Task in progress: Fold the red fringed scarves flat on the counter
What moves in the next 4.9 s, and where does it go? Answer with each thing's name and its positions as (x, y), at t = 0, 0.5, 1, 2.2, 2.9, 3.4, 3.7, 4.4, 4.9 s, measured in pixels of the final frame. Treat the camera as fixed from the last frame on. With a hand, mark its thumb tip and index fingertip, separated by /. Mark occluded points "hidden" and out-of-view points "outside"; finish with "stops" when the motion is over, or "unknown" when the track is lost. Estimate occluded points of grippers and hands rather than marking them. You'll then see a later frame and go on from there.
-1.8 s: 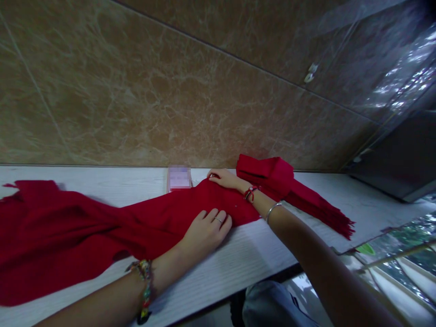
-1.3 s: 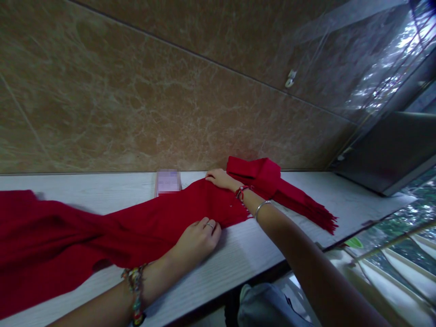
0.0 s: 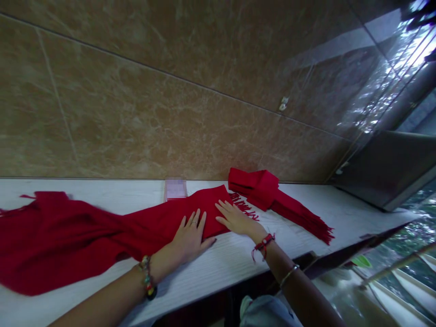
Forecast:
red fringed scarf: (133, 232) (132, 234) (131, 235) (125, 240) (114, 235) (128, 215) (131, 216) stops
left hand: (214, 238)/(205, 214) (159, 244)/(156, 216) (27, 233)/(23, 214) outside (111, 268)/(127, 238) (126, 232)/(143, 213) (184, 237)/(196, 224) (186, 222)/(191, 225) (191, 227)/(194, 225)
right hand: (216, 218)/(215, 204) (200, 211)/(202, 198) (150, 247)/(143, 237) (155, 254)/(142, 254) (208, 205)/(206, 195) (212, 205)/(210, 197) (227, 223)/(220, 214) (242, 220)/(232, 219) (240, 218)/(237, 224)

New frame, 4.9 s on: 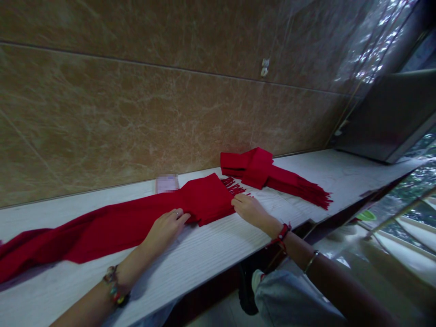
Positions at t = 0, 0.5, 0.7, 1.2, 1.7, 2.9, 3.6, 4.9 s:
red fringed scarf: (123, 224) (122, 226) (121, 226) (120, 227) (117, 228) (121, 228) (120, 228) (114, 231)
left hand: (185, 221)/(189, 218) (183, 222)/(190, 220) (182, 221)/(187, 223) (191, 231)/(204, 220) (202, 241)/(211, 228) (203, 246)/(210, 231) (203, 250)/(210, 231) (203, 243)/(207, 219)
right hand: (234, 203)/(233, 209) (224, 206)/(225, 211) (225, 206)/(226, 211) (228, 208)/(224, 212) (218, 206)/(208, 208) (202, 181)/(199, 182) (194, 182)/(193, 182) (202, 196)/(200, 184)

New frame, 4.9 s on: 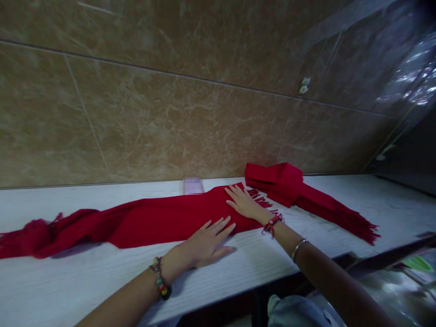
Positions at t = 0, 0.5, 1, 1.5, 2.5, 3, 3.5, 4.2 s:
red fringed scarf: (149, 221) (153, 222) (155, 220) (156, 215) (151, 227) stops
left hand: (232, 251)/(235, 227) (113, 240)/(129, 230) (134, 239)/(144, 229) (145, 232)/(148, 229) outside (3, 251)/(39, 232) (47, 215)/(48, 208) (34, 221)/(32, 215)
right hand: (228, 202)/(226, 190) (194, 243)/(188, 228) (194, 237)/(181, 232) (164, 239)/(156, 231) (172, 234)/(164, 237) (168, 239)/(159, 242) stops

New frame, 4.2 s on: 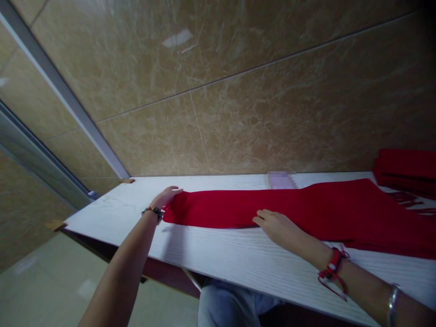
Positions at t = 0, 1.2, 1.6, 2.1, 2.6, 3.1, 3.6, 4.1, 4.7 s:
left hand: (183, 191)/(181, 188) (165, 200)/(164, 195) (170, 215)/(177, 210) (170, 210)/(177, 208) (166, 210)/(172, 210) (160, 218)/(168, 216) (169, 219)/(181, 217) (219, 222)/(221, 209) (222, 211)/(220, 199)
right hand: (265, 223)/(254, 223) (267, 223)/(254, 224) (255, 227)/(252, 223) (262, 226)/(255, 226) (264, 220)/(256, 221) (265, 227)/(261, 230) (262, 239)/(254, 231) (263, 252)/(254, 226) (279, 244)/(275, 219)

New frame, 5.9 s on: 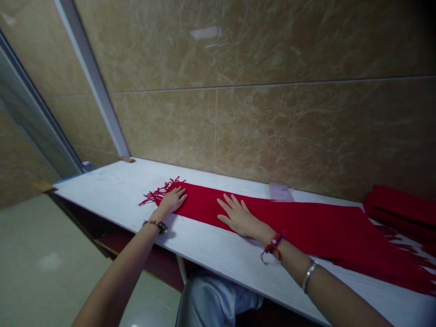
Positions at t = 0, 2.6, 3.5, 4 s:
left hand: (186, 195)/(186, 190) (159, 197)/(164, 199) (156, 199)/(161, 199) (156, 204)/(160, 205)
right hand: (219, 217)/(219, 201) (208, 223)/(205, 219) (208, 221)/(206, 220) (211, 219)/(211, 224)

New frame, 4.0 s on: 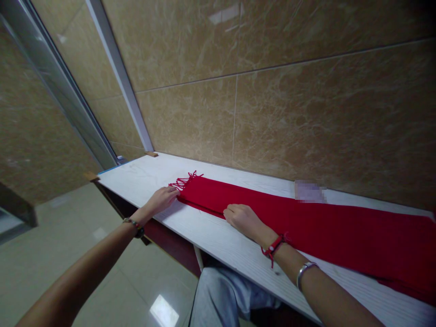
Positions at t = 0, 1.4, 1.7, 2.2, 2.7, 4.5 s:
red fringed scarf: (260, 211) (261, 210) (258, 209) (257, 214) (251, 210) (253, 208)
left hand: (175, 195)/(179, 196) (174, 201)/(178, 203) (187, 194)/(194, 195) (211, 199)/(214, 191) (209, 187)/(205, 180) (224, 187)/(223, 181)
right hand: (227, 214)/(228, 219) (228, 221)/(227, 224) (223, 225)/(217, 222) (229, 200)/(232, 187) (249, 199)/(255, 191) (344, 211)/(358, 202)

